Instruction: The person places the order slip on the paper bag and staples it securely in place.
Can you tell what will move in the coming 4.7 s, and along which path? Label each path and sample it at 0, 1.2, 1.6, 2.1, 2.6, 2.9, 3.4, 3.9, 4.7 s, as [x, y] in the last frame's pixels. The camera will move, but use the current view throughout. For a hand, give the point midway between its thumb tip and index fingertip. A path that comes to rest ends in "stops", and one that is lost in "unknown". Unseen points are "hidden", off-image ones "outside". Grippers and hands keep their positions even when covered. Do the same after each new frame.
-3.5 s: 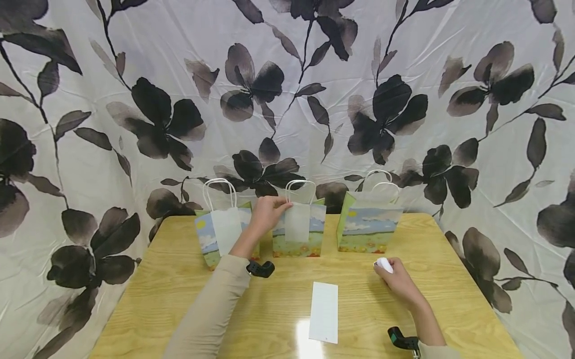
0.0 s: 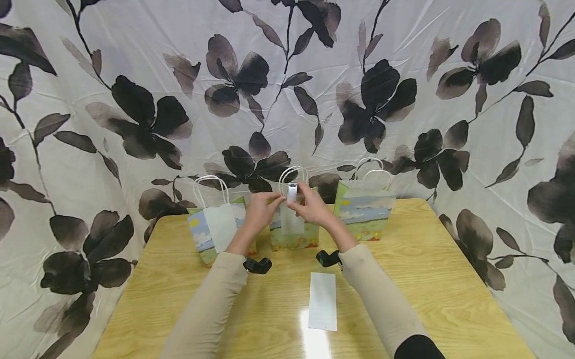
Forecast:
small white stapler: [292, 193] [292, 195] [292, 195] [291, 197] [294, 197] [300, 191] [355, 206] [375, 239] [407, 261]
left hand: [277, 197] [277, 199] [278, 199] [278, 199] [281, 200] [279, 199] [280, 198] [278, 187] [257, 259]
right hand: [280, 195] [279, 199] [280, 200] [280, 203] [282, 203] [286, 196] [339, 205] [357, 239] [392, 256]

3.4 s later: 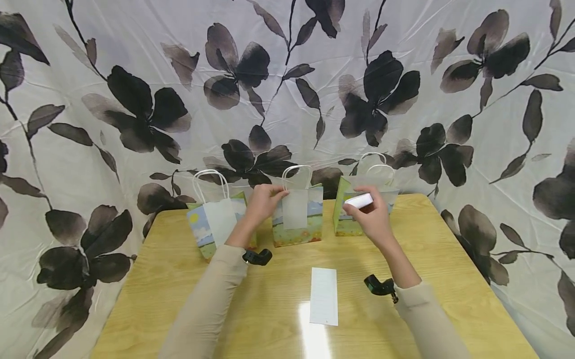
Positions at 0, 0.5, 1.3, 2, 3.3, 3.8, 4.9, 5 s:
small white stapler: [358, 201] [377, 235] [409, 257] [416, 265] stops
white paper order slip: [323, 296] [323, 296] [323, 296] [323, 296] [323, 296] [325, 291] [326, 264] [331, 255]
left hand: [281, 193] [279, 182] [258, 254] [259, 288] [312, 275] [311, 270] [316, 245] [320, 238]
right hand: [341, 200] [359, 235] [393, 251] [402, 259] [399, 219] [387, 186] [371, 189] [371, 189]

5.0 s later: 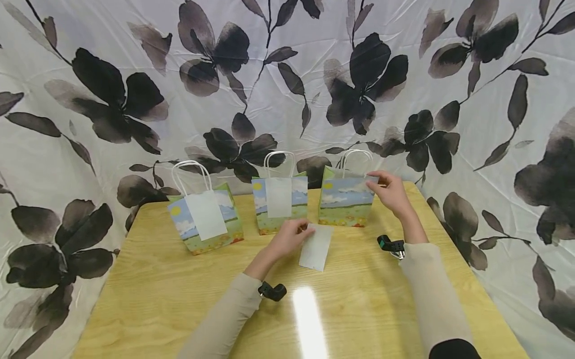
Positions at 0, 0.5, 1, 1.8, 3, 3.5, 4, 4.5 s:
white paper order slip: [316, 247] [334, 216] [343, 205] [347, 199] stops
left hand: [307, 230] [322, 204] [329, 189] [334, 183] stops
right hand: [358, 180] [357, 181] [357, 179] [347, 179] [348, 184] [348, 184] [379, 225] [388, 252]

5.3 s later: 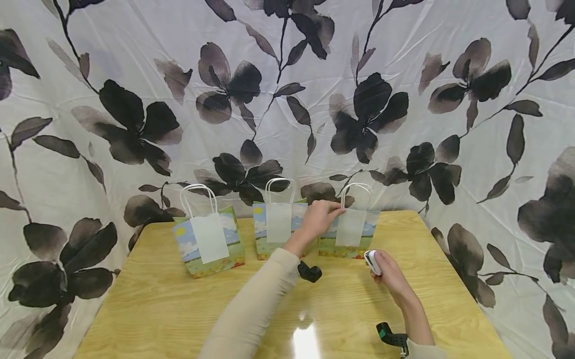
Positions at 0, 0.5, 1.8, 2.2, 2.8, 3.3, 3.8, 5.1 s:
small white stapler: [373, 262] [377, 240] [360, 206] [355, 208] stops
right hand: [363, 250] [359, 232] [346, 204] [341, 208] [343, 210] [341, 214] [339, 210] [340, 215]

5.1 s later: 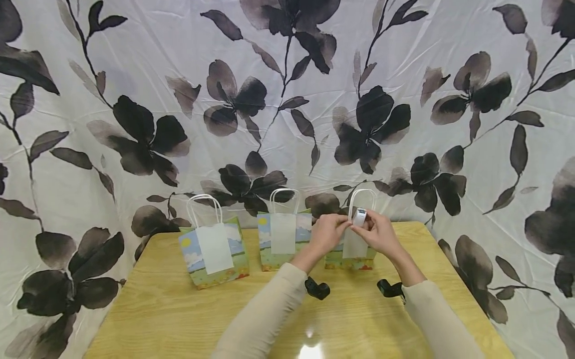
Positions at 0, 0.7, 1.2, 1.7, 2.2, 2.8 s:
small white stapler: [359, 217] [366, 219] [411, 242] [408, 268] [408, 272] [403, 275]
left hand: [344, 222] [343, 219] [342, 216] [341, 213] [341, 215] [328, 239]
right hand: [345, 224] [349, 219] [389, 236] [391, 262] [392, 267] [389, 271]

